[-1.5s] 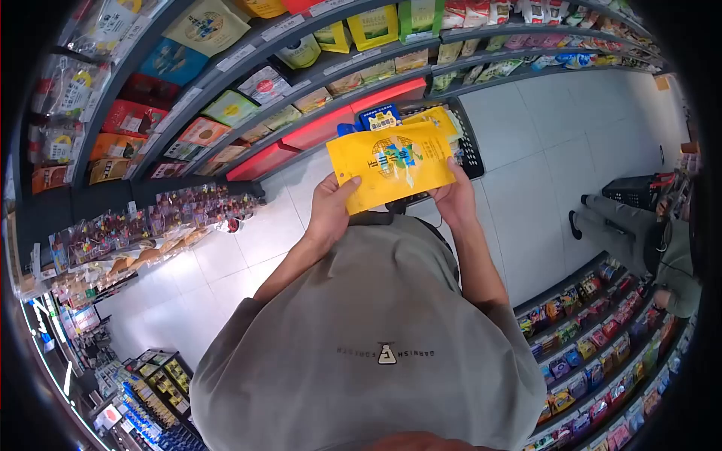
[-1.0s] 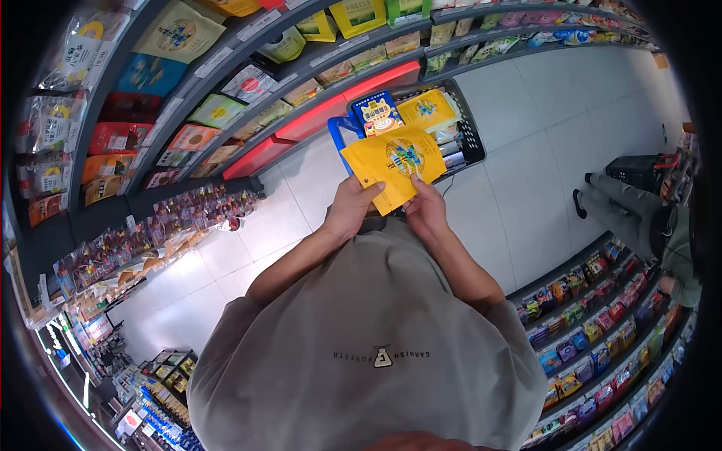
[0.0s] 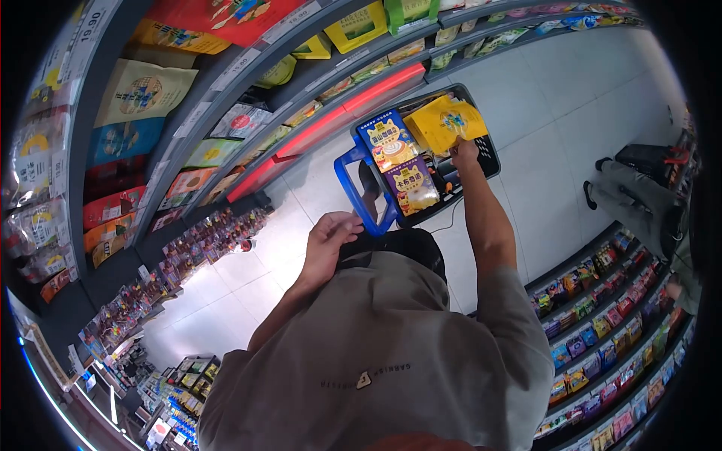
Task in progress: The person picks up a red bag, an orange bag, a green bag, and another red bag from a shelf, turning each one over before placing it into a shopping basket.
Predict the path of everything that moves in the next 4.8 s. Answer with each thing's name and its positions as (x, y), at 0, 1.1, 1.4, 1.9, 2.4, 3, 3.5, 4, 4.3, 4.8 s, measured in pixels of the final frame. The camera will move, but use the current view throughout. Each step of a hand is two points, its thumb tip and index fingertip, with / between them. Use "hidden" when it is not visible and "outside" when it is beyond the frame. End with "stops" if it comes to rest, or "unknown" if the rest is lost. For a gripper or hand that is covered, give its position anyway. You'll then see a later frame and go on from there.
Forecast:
yellow tea bag: (448, 123) (490, 90) stops
shopping basket with blue handle: (426, 156) (428, 157) (442, 149) (461, 133) (467, 126) (471, 125) (473, 123) (469, 124) (464, 126) (458, 136)
red tea bag: (231, 14) (231, 14) (231, 14) (231, 14) (231, 14) (235, 5) (207, 31) (176, 79) (159, 121) (281, 136)
left hand: (348, 224)/(352, 216) (380, 180)/(375, 178) (402, 168)/(402, 170) (445, 147)/(439, 151) (244, 79)/(229, 71) (214, 30)/(210, 28) (182, 61)/(184, 56) (161, 106)/(160, 104) (157, 149)/(155, 146) (258, 178)/(261, 177)
right hand: (457, 133)/(458, 133) (424, 208)/(424, 202) (404, 205)/(407, 196) (433, 175)/(441, 171) (446, 164)/(454, 162) (447, 165)/(454, 162) (446, 167)/(451, 164) (446, 167)/(451, 165) (444, 165)/(455, 155) (373, 160)/(356, 138)

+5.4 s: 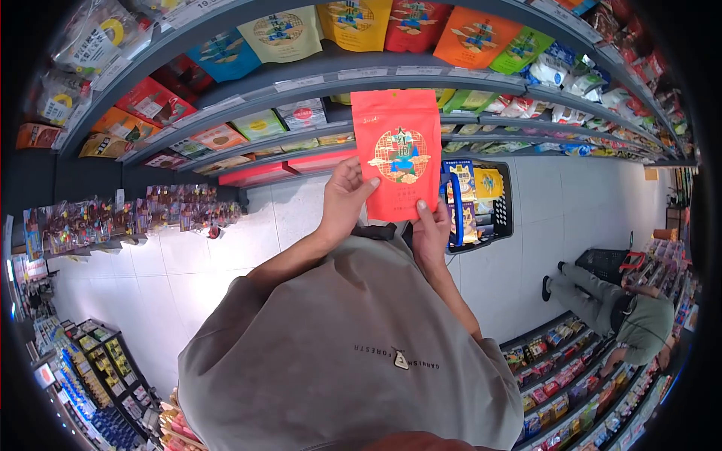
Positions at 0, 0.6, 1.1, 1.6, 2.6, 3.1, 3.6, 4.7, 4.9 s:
red tea bag: (398, 154) (343, 167) (335, 169) (359, 165) (481, 188) (500, 201) (491, 225) (488, 215) (488, 215)
left hand: (375, 177)/(369, 159) (366, 164)/(392, 154) (363, 169)/(390, 168) (371, 170)/(396, 167) (442, 186)/(447, 174) (487, 217)/(489, 209) (478, 213)/(475, 212) (471, 208)/(471, 209) (461, 209)/(462, 209)
right hand: (422, 202)/(424, 189) (349, 262)/(344, 226) (350, 259)/(339, 229) (375, 240)/(379, 198) (525, 213)/(511, 195) (507, 214)/(499, 204) (496, 228)/(493, 228) (487, 223)/(488, 223) (499, 207)/(500, 206)

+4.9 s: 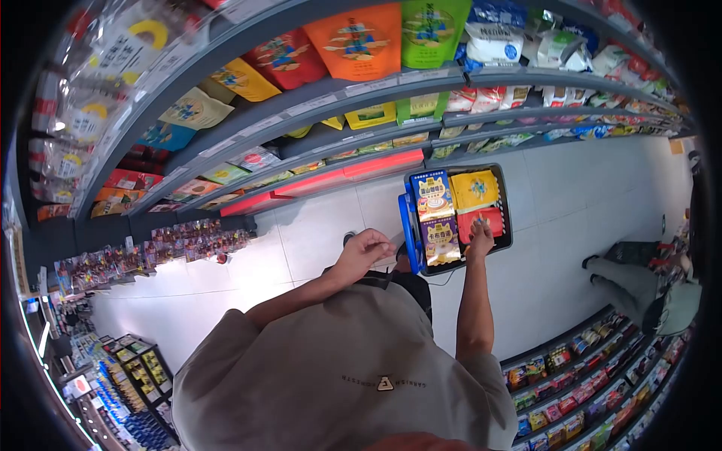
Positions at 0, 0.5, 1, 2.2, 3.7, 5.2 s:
orange tea bag: (357, 43) (357, 43) (354, 45) (332, 69) (309, 199) (277, 207)
left hand: (386, 245)/(389, 244) (343, 248)/(347, 245) (305, 245)/(309, 242) (301, 237)/(305, 233) (284, 245)/(288, 234) (271, 260)/(255, 222)
right hand: (477, 221)/(480, 220) (427, 90)/(438, 75) (379, 28)/(403, 10) (349, 63)/(349, 55) (313, 258)/(318, 244) (280, 266)/(292, 244)

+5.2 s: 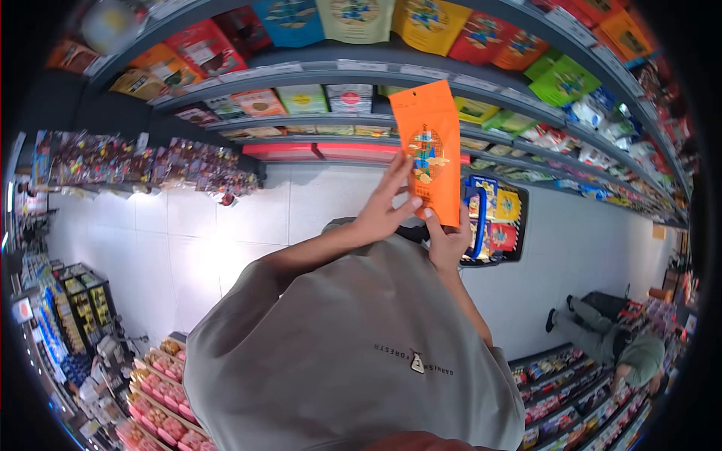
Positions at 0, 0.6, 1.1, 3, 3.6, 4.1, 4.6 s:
orange tea bag: (429, 152) (397, 143) (400, 143) (390, 146) (389, 150) (360, 143) (368, 147)
left hand: (418, 202)/(408, 157) (359, 177)/(396, 166) (369, 183)/(400, 168) (362, 195)/(390, 173) (361, 199)/(390, 177) (340, 199)/(366, 172) (347, 198)/(372, 174)
right hand: (428, 211)/(444, 193) (385, 222)/(388, 190) (387, 217)/(388, 190) (383, 218)/(382, 197) (383, 220)/(382, 202) (365, 215)/(361, 198) (372, 216)/(367, 199)

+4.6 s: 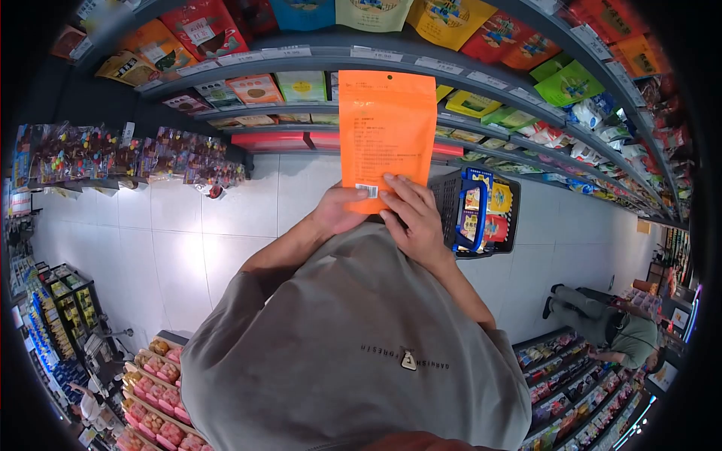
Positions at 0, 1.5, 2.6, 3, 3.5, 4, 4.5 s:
orange tea bag: (387, 141) (472, 160) (513, 225) (500, 233) (500, 225) stops
left hand: (365, 193)/(388, 168) (450, 197)/(467, 184) (500, 208)/(499, 201) (498, 215)/(498, 208) (495, 216)/(496, 208) (493, 215)/(495, 214) (486, 208)/(487, 208)
right hand: (390, 213)/(387, 195) (490, 208)/(520, 190) (513, 236)/(510, 235) (500, 241)/(498, 242) (490, 234)/(491, 236) (506, 220)/(505, 220) (589, 124)/(594, 120)

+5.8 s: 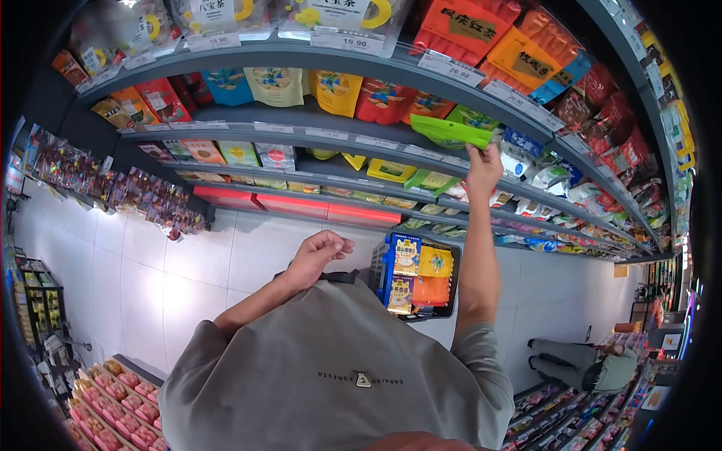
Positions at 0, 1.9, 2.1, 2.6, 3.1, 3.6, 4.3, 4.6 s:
green tea bag: (451, 132) (266, 183) (268, 186) (256, 209) (231, 193) (240, 199) (307, 209) (322, 216)
left hand: (338, 245)/(341, 247) (245, 227)/(245, 207) (246, 231)/(245, 209) (221, 214)/(244, 193) (221, 208)/(256, 199) (234, 210)/(268, 199) (322, 229)/(349, 224) (336, 236)/(364, 229)
right hand: (469, 146)/(473, 140) (266, 239)/(280, 210) (269, 243)/(284, 216) (238, 262)/(249, 222) (226, 268)/(211, 242) (239, 270)/(229, 239) (307, 278)/(310, 256) (327, 280)/(349, 257)

